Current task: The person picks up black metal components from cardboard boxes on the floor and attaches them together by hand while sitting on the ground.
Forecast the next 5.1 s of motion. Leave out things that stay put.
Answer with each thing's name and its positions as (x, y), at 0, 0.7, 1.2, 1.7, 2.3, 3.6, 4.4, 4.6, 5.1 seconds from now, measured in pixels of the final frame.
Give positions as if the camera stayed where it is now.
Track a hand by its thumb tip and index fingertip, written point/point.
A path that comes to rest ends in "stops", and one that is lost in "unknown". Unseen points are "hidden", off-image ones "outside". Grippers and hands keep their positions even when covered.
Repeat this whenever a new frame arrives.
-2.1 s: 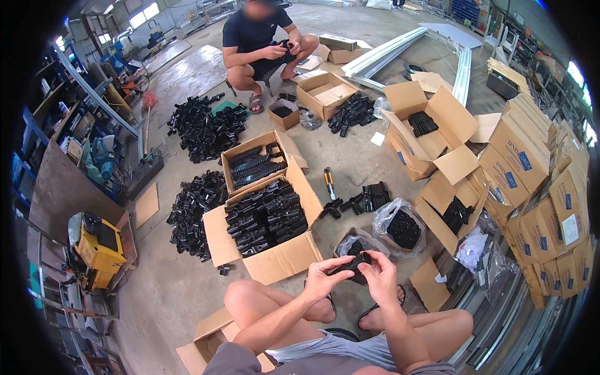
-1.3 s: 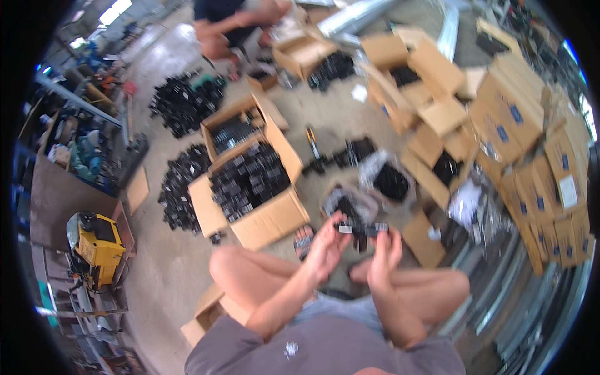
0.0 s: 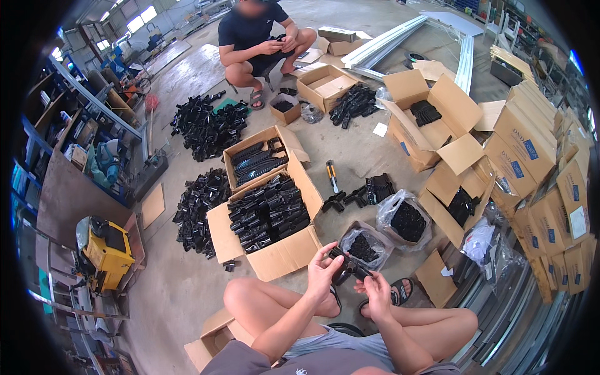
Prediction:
black metal T-shaped pipe joint: (348, 267) (315, 244) (321, 248) (335, 249) (335, 250) (336, 246) (350, 258) (351, 254) (355, 252)
left hand: (341, 258)/(334, 242) (310, 237)/(308, 219) (307, 231)/(313, 217) (325, 238)/(328, 223) (336, 241)/(336, 224) (334, 237)/(331, 225) (345, 251)/(348, 246) stops
right hand: (368, 277)/(365, 273) (397, 236)/(395, 235) (402, 227)/(407, 222) (400, 228)/(404, 225) (404, 218)/(406, 216) (336, 250)/(341, 236) (350, 258)/(351, 247) (354, 255)/(361, 241) (359, 249)/(367, 238)

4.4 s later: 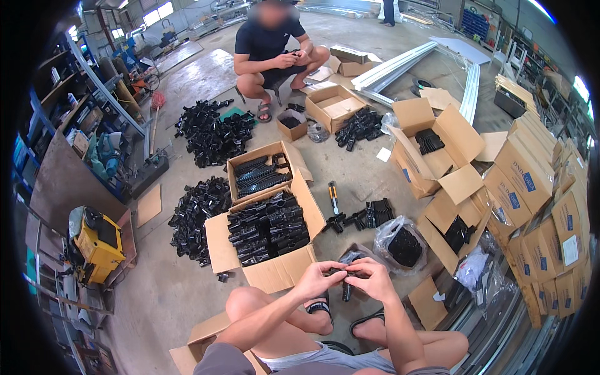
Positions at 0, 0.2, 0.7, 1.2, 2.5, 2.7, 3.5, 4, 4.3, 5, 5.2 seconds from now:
black metal T-shaped pipe joint: (348, 279) (349, 275) (353, 274) (358, 272) (358, 262) (352, 263) (332, 237) (333, 236) (334, 237) (330, 235) (326, 235)
left hand: (344, 272)/(346, 267) (343, 272)/(344, 269) (345, 269)/(344, 267) (351, 285)/(349, 280) (351, 282)/(347, 275) (347, 281)/(343, 273) (329, 259)/(321, 251) (329, 259)/(324, 250) (331, 260)/(324, 251) (326, 258)/(319, 249) (325, 256)/(318, 246)
right hand: (348, 279)/(350, 268) (352, 276)/(360, 263) (357, 270)/(365, 260) (360, 274)/(368, 251) (357, 268)/(370, 239) (352, 268)/(369, 233) (368, 268)/(372, 264) (367, 275)/(366, 273) (368, 278)/(368, 275) (350, 254)/(350, 250) (342, 253)/(344, 246)

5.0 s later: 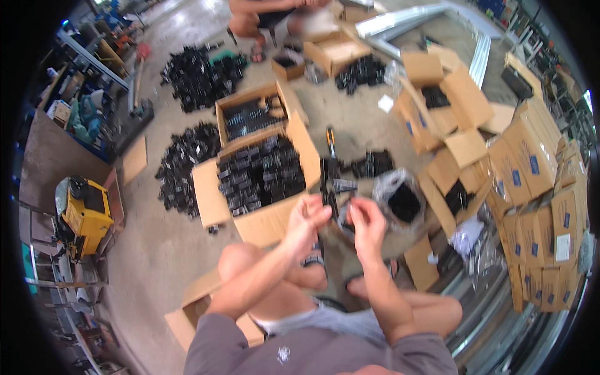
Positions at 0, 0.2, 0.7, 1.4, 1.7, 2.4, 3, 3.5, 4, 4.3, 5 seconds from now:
black metal T-shaped pipe joint: (332, 185) (328, 185) (335, 189) (337, 190) (338, 193) (343, 196) (343, 197) (344, 198) (346, 199) stops
left hand: (327, 211)/(318, 199) (327, 209)/(319, 197) (330, 215)/(321, 203) (331, 215)/(323, 203) (332, 216)/(325, 205) (336, 220)/(329, 208) stops
right hand: (353, 208)/(353, 202) (346, 206)/(348, 199) (338, 206)/(340, 200) (340, 206)/(341, 204) (340, 206)/(342, 206) (346, 214)/(347, 209) (345, 211)/(346, 211) (346, 215)/(348, 211) stops

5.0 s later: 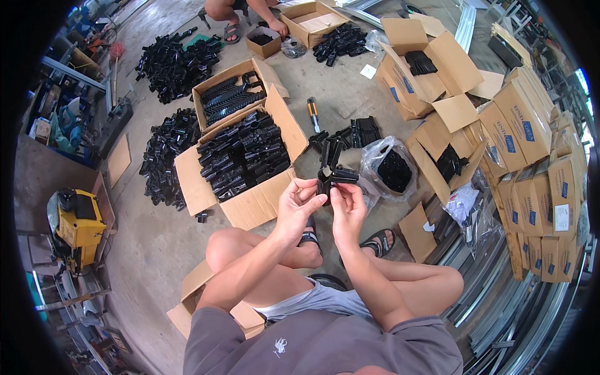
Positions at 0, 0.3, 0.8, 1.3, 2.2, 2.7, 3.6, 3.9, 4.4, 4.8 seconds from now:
black metal T-shaped pipe joint: (333, 173) (337, 175) (340, 175) (337, 180) (366, 195) (379, 197) (383, 171) (378, 170) (374, 172) (356, 171)
left hand: (324, 196)/(316, 184) (325, 197)/(317, 183) (326, 197)/(319, 183) (332, 209)/(328, 179) (359, 210)/(359, 193) (369, 212)/(376, 168) (366, 192)/(373, 162) (366, 193)/(369, 163) (361, 193)/(365, 164) (345, 190)/(348, 159)
right hand: (334, 189)/(337, 183) (347, 187)/(355, 175) (345, 177)/(352, 164) (354, 173)/(348, 173) (395, 193)/(381, 192) (398, 199)/(387, 196) (387, 181)/(386, 175) (384, 180)/(383, 178) (383, 179)/(380, 175) (365, 179)/(359, 175)

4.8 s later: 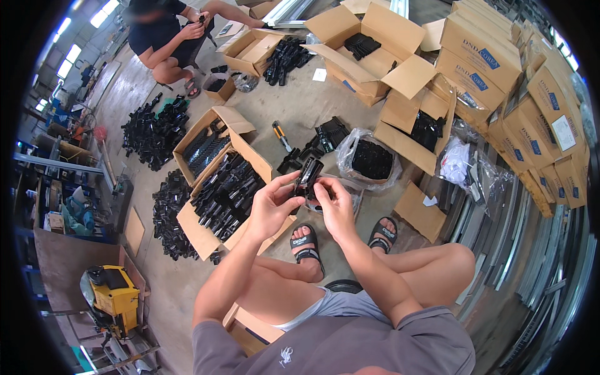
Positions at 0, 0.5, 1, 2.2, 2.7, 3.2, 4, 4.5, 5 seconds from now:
black metal T-shaped pipe joint: (308, 179) (306, 174) (301, 159) (305, 171) stops
black metal pipe joint halves: hidden hidden hidden (426, 127) (427, 128) (380, 143) (342, 143) (335, 138) (332, 136)
left hand: (304, 200)/(299, 171) (298, 187)/(297, 164) (295, 161)/(292, 147) (332, 224)/(341, 202) (333, 228)/(342, 204) (341, 141)/(349, 142) (336, 169)/(340, 161) (334, 156)/(337, 153) (337, 153)/(337, 146)
right hand: (322, 183)/(318, 181) (320, 181)/(318, 177) (337, 194)/(337, 193) (427, 125)/(434, 122) (428, 129)/(429, 126) (401, 140)/(380, 132) (339, 130)/(339, 120) (336, 134)/(329, 121) (337, 140)/(333, 127)

